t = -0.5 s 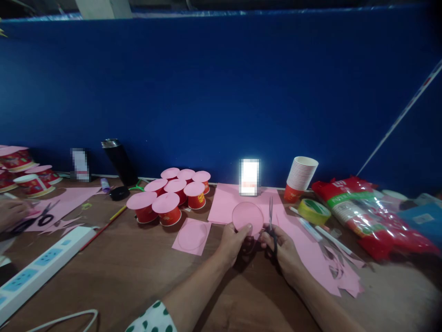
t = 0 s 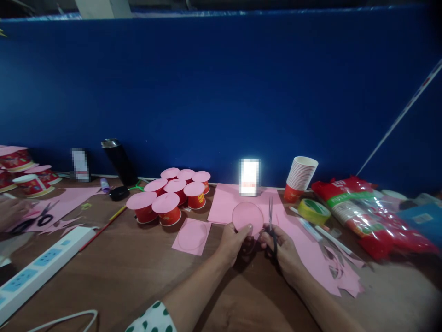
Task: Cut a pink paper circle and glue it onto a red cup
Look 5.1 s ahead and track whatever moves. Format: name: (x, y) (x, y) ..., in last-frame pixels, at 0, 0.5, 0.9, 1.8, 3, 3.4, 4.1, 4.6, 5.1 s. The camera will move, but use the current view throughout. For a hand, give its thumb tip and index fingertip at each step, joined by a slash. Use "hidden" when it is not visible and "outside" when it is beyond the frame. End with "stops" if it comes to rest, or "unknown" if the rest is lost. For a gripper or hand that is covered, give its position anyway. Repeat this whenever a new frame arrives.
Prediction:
black-handled scissors: (271, 226) (271, 226) (271, 226) (270, 226) (268, 229) (264, 230) stops
right hand: (260, 232)/(261, 227) (261, 232)/(261, 227) (261, 231)/(261, 227) (261, 232)/(261, 228) (262, 233)/(258, 228) (258, 237)/(256, 231) stops

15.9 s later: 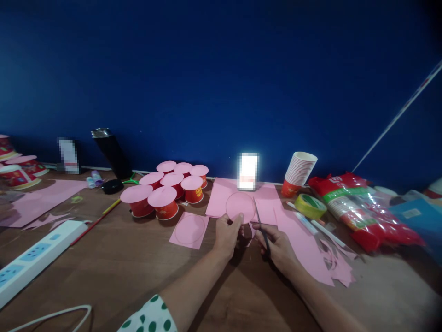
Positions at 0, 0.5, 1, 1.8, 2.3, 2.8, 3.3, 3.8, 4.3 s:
pink paper circle: (240, 208) (240, 208) (245, 211) (251, 217) (248, 221) (249, 219) (249, 219) (248, 218) (243, 214)
black-handled scissors: (260, 225) (265, 223) (266, 223) (275, 220) (270, 222) (271, 220) (270, 221) (270, 221) (266, 222)
left hand: (244, 213)/(240, 221) (245, 213)/(242, 219) (248, 216)/(245, 223) (254, 221)/(250, 225) (249, 218)/(248, 218) (250, 218)/(249, 220) (251, 219)/(249, 221) (251, 218)/(249, 219) (247, 213)/(244, 213)
right hand: (255, 231)/(252, 227) (259, 228)/(254, 223) (259, 227)/(257, 223) (260, 229)/(265, 217) (255, 233)/(260, 221) (257, 231)/(262, 220) (255, 233)/(259, 222) stops

